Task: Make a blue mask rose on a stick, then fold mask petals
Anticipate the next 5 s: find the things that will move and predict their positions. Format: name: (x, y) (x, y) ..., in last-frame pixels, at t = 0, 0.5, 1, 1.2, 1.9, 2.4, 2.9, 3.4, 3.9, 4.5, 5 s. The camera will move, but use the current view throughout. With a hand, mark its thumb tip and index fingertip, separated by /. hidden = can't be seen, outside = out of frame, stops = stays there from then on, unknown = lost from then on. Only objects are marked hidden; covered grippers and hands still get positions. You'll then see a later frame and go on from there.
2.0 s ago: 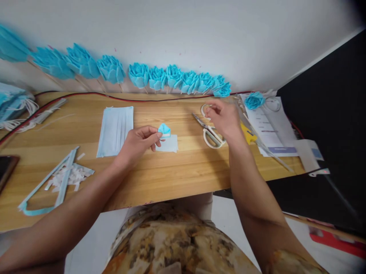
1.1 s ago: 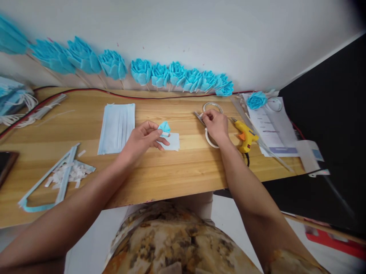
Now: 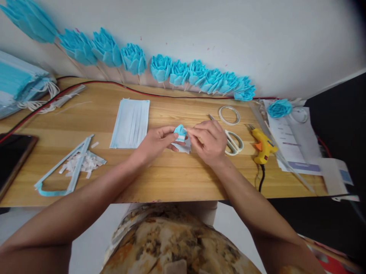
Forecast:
left hand: (184, 133)/(186, 135) (185, 133)/(186, 135) (182, 131)/(185, 133) (181, 129)/(184, 133) (182, 134)/(182, 125) (183, 139)/(175, 144) (181, 136)/(173, 142) (179, 135)/(174, 139) (182, 136)/(174, 142) (182, 135)/(176, 136) (182, 136)/(176, 142)
right hand: (191, 133)/(184, 131) (190, 133)/(182, 131) (188, 134)/(180, 133) (187, 138)/(178, 134) (181, 138)/(182, 115) (184, 136)/(180, 119) (189, 129)/(185, 120) (187, 131)/(180, 133) (185, 133)/(183, 137) (185, 134)/(180, 122) (183, 136)/(179, 121)

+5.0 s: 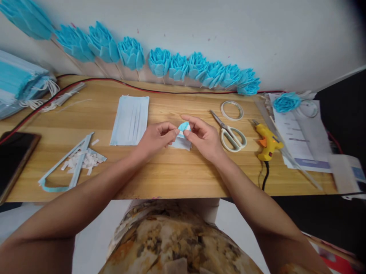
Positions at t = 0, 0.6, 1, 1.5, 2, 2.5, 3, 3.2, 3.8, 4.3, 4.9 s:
folded blue mask petal: (184, 129) (185, 134) (181, 123) (181, 123) (185, 128) (187, 133) (185, 134) (187, 136) (182, 129) stops
left hand: (182, 133)/(175, 138) (184, 139)/(178, 142) (180, 130)/(173, 135) (177, 127)/(174, 132) (182, 131)/(176, 136) (184, 137)/(179, 140) (182, 138)/(176, 142) (182, 140)/(176, 144) (183, 133)/(177, 138) stops
right hand: (182, 132)/(178, 117) (184, 129)/(181, 116) (184, 130)/(181, 115) (186, 129)/(183, 114) (190, 124)/(184, 111) (184, 130)/(181, 115) (183, 130)/(180, 114) (181, 133)/(177, 119) (182, 134)/(179, 114) (183, 131)/(181, 114) (183, 131)/(181, 116)

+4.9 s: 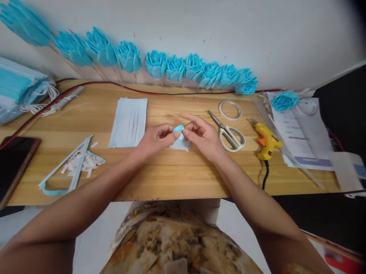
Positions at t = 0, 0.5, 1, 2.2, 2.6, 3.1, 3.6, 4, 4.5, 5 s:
folded blue mask petal: (179, 132) (176, 132) (177, 132) (184, 131) (174, 105) (147, 95) (141, 93) (140, 93) (141, 94) (139, 90)
left hand: (183, 135)/(175, 142) (180, 136)/(171, 141) (180, 136)/(171, 141) (183, 133)/(176, 143) (151, 124)/(151, 127) (132, 143)/(136, 141) (133, 143)/(136, 141) (132, 129)/(136, 125) (136, 98)/(137, 94) (139, 95)/(140, 91)
right hand: (181, 131)/(178, 116) (182, 132)/(179, 117) (185, 127)/(180, 115) (183, 135)/(179, 128) (177, 106)/(178, 106) (148, 93)/(147, 91) (149, 90)/(144, 89) (173, 93)/(167, 91) (195, 130)/(188, 128) (197, 139)/(190, 136)

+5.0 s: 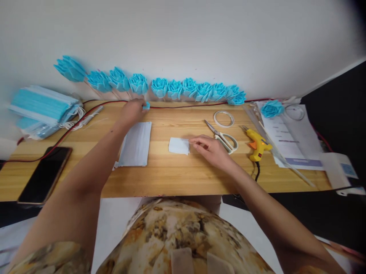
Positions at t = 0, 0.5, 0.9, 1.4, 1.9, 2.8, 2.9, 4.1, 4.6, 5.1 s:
blue and white mask rectangle: (179, 145) (178, 145) (179, 142) (188, 131) (174, 128) (175, 132) (176, 132) stops
left hand: (146, 110)/(147, 106) (155, 121)/(158, 114) (170, 133)/(172, 132) (177, 152)/(183, 151) (175, 129)/(176, 124) (177, 133)/(179, 125) (176, 130)/(179, 125) (179, 132)/(178, 137) (180, 134)/(180, 137) (177, 133)/(177, 134)
right hand: (194, 145)/(189, 143) (181, 153)/(181, 151) (187, 144)/(187, 147) (195, 132)/(196, 135) (194, 129)/(186, 124) (183, 135)/(185, 137) (184, 135)/(186, 136) (184, 134)/(181, 126) (183, 136)/(180, 128) (182, 137)/(179, 129)

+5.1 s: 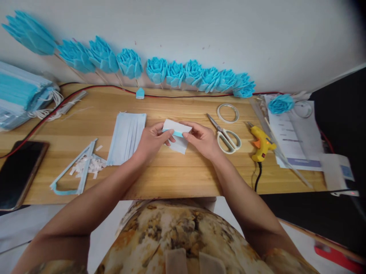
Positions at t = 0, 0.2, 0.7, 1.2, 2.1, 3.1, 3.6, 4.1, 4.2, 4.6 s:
blue and white mask rectangle: (177, 128) (181, 121) (183, 123) (183, 123) (190, 127) (180, 123) (171, 124) (169, 126) (169, 126) (172, 127)
thin white tape roll: (228, 113) (228, 113) (228, 113) (228, 113) (196, 132) (230, 113) stops
left hand: (176, 130)/(175, 130) (167, 123)/(165, 114) (176, 136)/(184, 131) (179, 140)/(185, 133) (179, 138)/(191, 130) (165, 122)/(168, 117) (161, 110)/(174, 125) (171, 126)/(173, 122) stops
right hand: (182, 134)/(178, 124) (187, 129)/(184, 118) (187, 129)/(185, 117) (188, 131)/(184, 118) (204, 140)/(200, 142) (185, 133)/(186, 130) (183, 129)/(180, 130) (180, 133)/(178, 133) stops

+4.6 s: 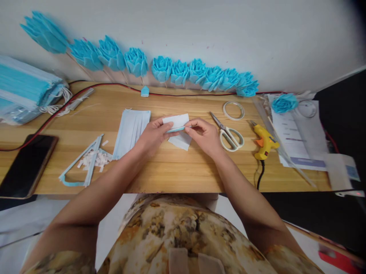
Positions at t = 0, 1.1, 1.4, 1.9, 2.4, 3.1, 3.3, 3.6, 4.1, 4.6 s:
blue and white mask rectangle: (176, 123) (176, 127) (184, 118) (180, 119) (180, 118) (179, 120) (176, 117) (177, 119) stops
left hand: (177, 122)/(178, 119) (180, 131)/(180, 117) (183, 124)/(184, 120) (181, 125)/(180, 128) (178, 119)/(178, 123) (176, 119)/(176, 121) (171, 117)/(171, 120) (174, 120)/(173, 121) (178, 120)/(177, 125) (179, 125)/(179, 125)
right hand: (185, 128)/(185, 129) (184, 130)/(183, 117) (192, 123)/(194, 108) (186, 127)/(188, 112) (183, 129)/(185, 113) (181, 131)/(182, 114) (189, 130)/(187, 111) (186, 131)/(179, 128) (183, 131)/(179, 131) (182, 132)/(180, 131)

